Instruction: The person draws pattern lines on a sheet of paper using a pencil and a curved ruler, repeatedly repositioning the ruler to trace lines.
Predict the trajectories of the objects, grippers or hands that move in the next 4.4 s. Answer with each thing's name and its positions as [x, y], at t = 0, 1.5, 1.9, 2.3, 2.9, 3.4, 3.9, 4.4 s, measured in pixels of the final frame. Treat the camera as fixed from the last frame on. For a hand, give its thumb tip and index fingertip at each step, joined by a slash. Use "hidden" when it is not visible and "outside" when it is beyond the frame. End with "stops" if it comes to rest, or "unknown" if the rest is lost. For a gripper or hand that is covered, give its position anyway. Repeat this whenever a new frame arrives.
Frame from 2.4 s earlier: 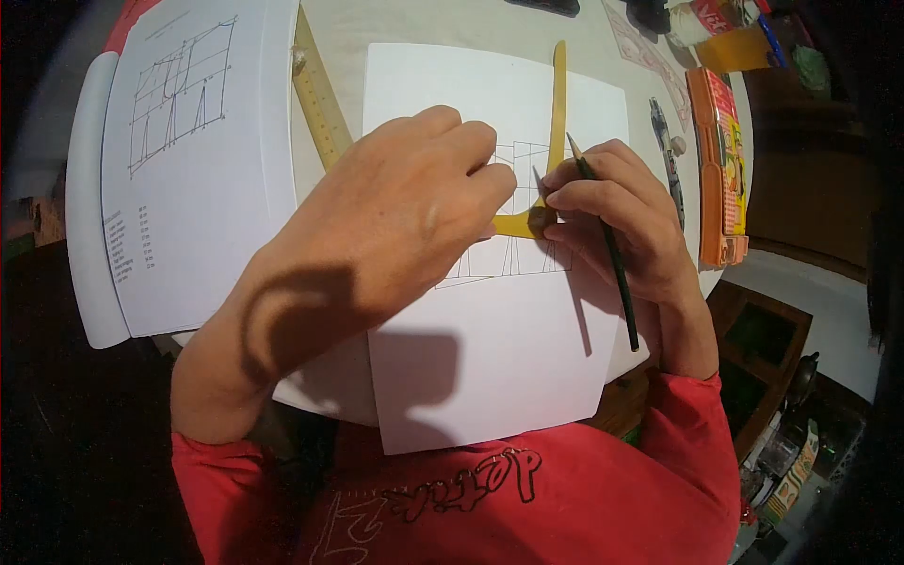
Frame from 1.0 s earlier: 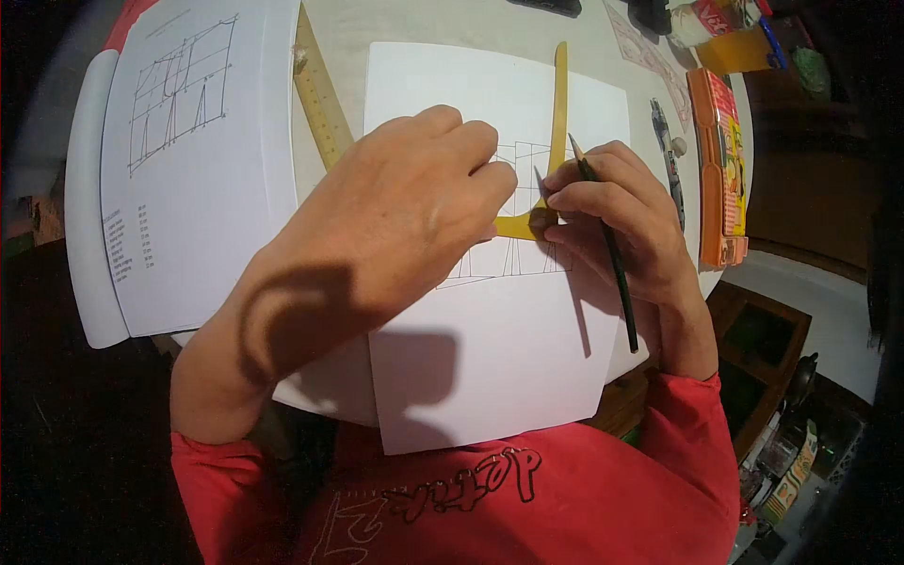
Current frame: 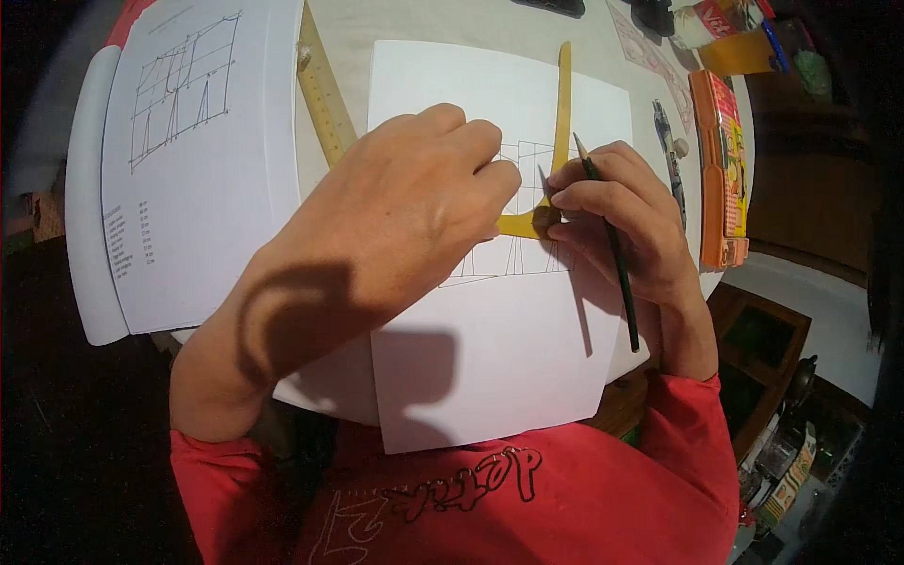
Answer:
left hand: [479, 211]/[469, 199] [476, 238]/[464, 235] [485, 239]/[467, 233] [487, 244]/[475, 235] [478, 248]/[473, 235] stops

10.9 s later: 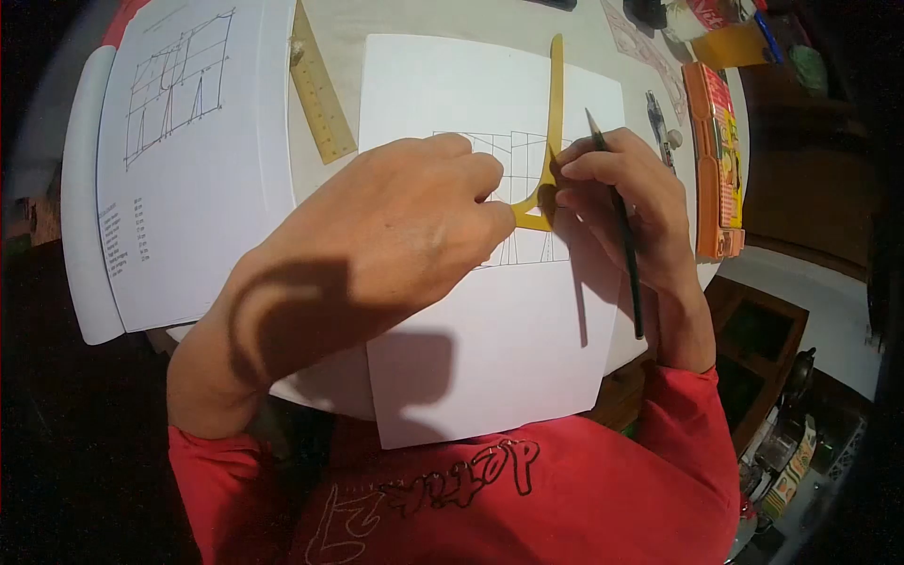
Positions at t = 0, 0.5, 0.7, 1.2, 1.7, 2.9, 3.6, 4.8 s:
left hand: [472, 235]/[465, 228] [462, 212]/[447, 201] [467, 208]/[449, 196] [476, 214]/[464, 207] [480, 213]/[463, 215] [482, 213]/[463, 216] [483, 212]/[467, 213] [479, 209]/[465, 207]
right hand: [554, 199]/[559, 176] [547, 210]/[556, 185] [547, 214]/[555, 186] [540, 231]/[549, 193] [534, 233]/[552, 193] [535, 224]/[550, 189] unknown

